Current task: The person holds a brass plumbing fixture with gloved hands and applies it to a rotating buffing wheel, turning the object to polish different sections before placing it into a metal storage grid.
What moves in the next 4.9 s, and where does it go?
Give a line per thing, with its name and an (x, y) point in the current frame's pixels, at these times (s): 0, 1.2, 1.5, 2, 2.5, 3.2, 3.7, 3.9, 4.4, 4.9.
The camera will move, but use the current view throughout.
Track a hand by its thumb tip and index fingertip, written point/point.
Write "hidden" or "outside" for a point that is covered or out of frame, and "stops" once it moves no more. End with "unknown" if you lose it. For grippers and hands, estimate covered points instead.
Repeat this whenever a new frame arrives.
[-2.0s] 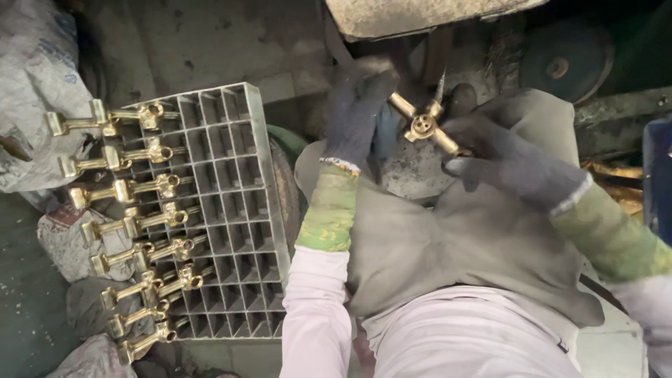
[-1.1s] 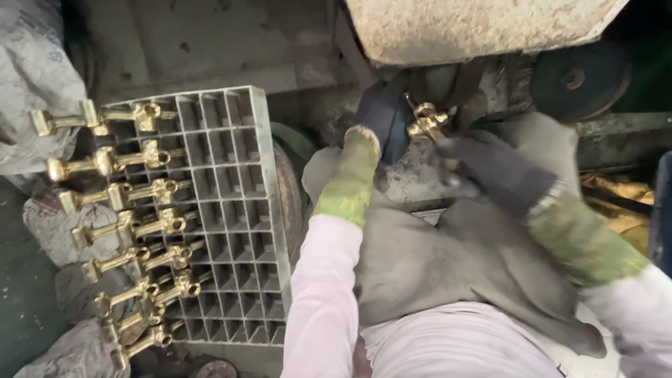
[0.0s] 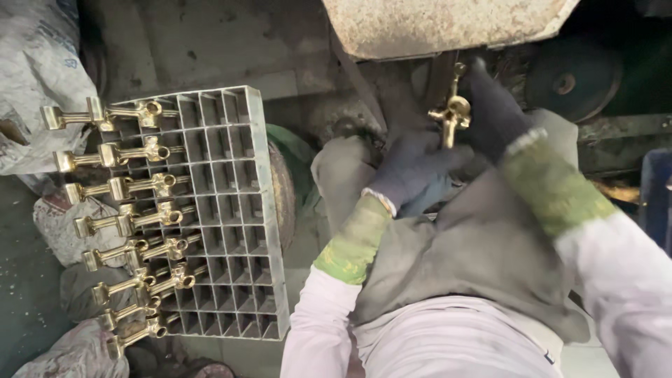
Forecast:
brass plumbing fixture: (454, 113) (419, 105) (417, 115) (451, 121) (444, 119) (440, 136) (420, 114) (420, 122) (450, 111) (463, 128)
left hand: (465, 156)/(448, 166) (411, 87)/(405, 80) (400, 76)/(406, 93) (462, 163)/(452, 140) (464, 144)/(452, 156) (422, 90)/(416, 83) (406, 88)/(405, 69) (386, 94)/(387, 99) (455, 161)/(439, 159) (466, 153)/(457, 163)
right hand: (457, 101)/(454, 81) (416, 144)/(420, 153) (430, 127)/(426, 150) (474, 69)/(480, 40) (458, 98)/(447, 78) (452, 169)/(439, 160) (424, 136)/(423, 154) (458, 132)/(445, 157) (469, 64)/(470, 41) (461, 104)/(464, 82)

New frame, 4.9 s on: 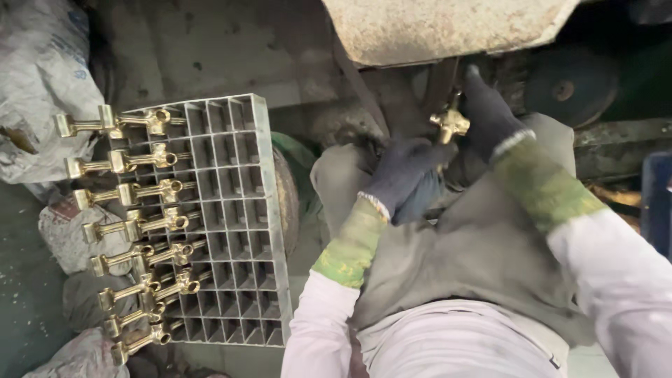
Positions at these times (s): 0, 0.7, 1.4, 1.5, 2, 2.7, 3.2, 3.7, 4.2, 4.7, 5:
brass plumbing fixture: (452, 123) (447, 166) (418, 118) (419, 119) (438, 128) (439, 124) (428, 122) (433, 121) (428, 136) (476, 221) (478, 215)
left hand: (453, 148)/(445, 158) (425, 119)/(416, 115) (401, 76)/(399, 74) (394, 75)/(400, 93) (436, 172)/(431, 163) (401, 128)/(410, 144) (377, 105)/(379, 116) (372, 102)/(375, 108) (363, 121)/(369, 127) (359, 205)/(321, 177) (350, 166)/(343, 154)
right hand: (449, 99)/(452, 77) (471, 123)/(433, 142) (425, 139)/(417, 146) (432, 130)/(423, 145) (461, 59)/(464, 50) (466, 100)/(457, 94) (460, 105)/(467, 90) (457, 111)/(472, 87) (481, 124)/(477, 102) (570, 237)/(558, 205) (569, 227)/(556, 198)

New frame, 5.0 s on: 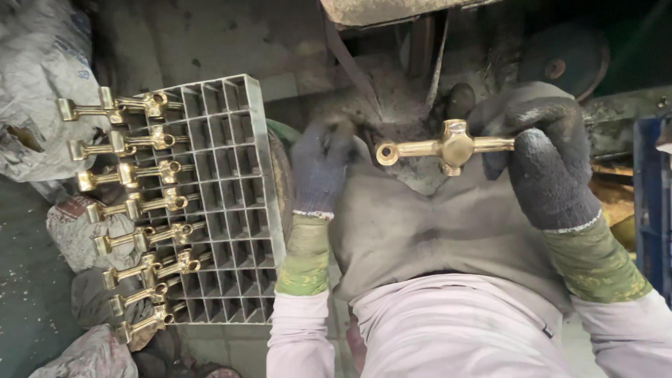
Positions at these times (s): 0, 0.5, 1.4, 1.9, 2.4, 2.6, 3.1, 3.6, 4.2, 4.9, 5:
brass plumbing fixture: (454, 147) (442, 107) (436, 93) (451, 76) (449, 90) (456, 90) (465, 89) (478, 131) (435, 82) (449, 77) (448, 82)
left hand: (344, 129)/(338, 121) (391, 89)/(390, 89) (373, 75)/(386, 83) (391, 72)/(391, 70) (384, 93)/(391, 87) (385, 96)/(397, 101) (398, 89)/(419, 102) (435, 162)/(408, 102) (377, 73)/(378, 67) (384, 79)/(382, 75) (386, 77)/(383, 73)
right hand: (530, 143)/(520, 123) (487, 108)/(482, 96) (467, 85)/(454, 82) (481, 69)/(488, 58) (475, 60)/(471, 67) (478, 54)/(471, 59) (485, 75)/(482, 75) (510, 142)/(499, 134) (466, 66)/(468, 62) (481, 76)/(490, 58) (480, 76)/(489, 60)

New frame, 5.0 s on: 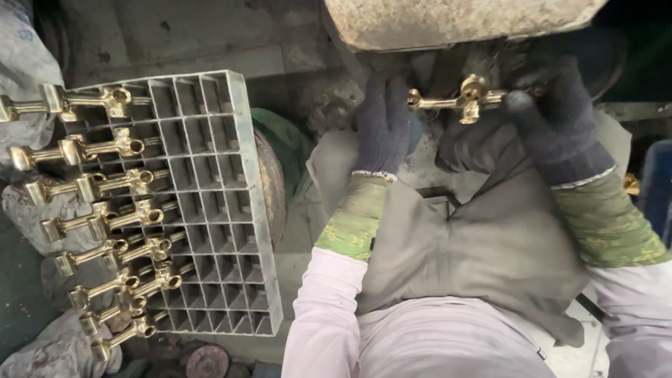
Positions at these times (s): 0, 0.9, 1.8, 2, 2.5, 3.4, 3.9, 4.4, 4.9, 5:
brass plumbing fixture: (472, 99) (476, 90) (427, 121) (418, 97) (408, 102) (395, 109) (394, 124) (418, 126) (412, 104) (410, 106)
left hand: (399, 83)/(395, 74) (396, 79)/(418, 93) (366, 113)/(359, 98) (361, 92)/(361, 82) (351, 86)/(366, 102) (349, 98)/(354, 96) (335, 126)/(343, 119) (361, 133)/(361, 121) (353, 102)/(356, 93) (353, 100)/(357, 97)
right hand: (512, 97)/(526, 81) (506, 67)/(505, 75) (487, 128)/(481, 94) (476, 87)/(474, 66) (457, 94)/(452, 96) (461, 81)/(454, 80) (459, 90)/(454, 102) (488, 110)/(468, 114) (471, 81)/(461, 79) (471, 85)/(462, 73)

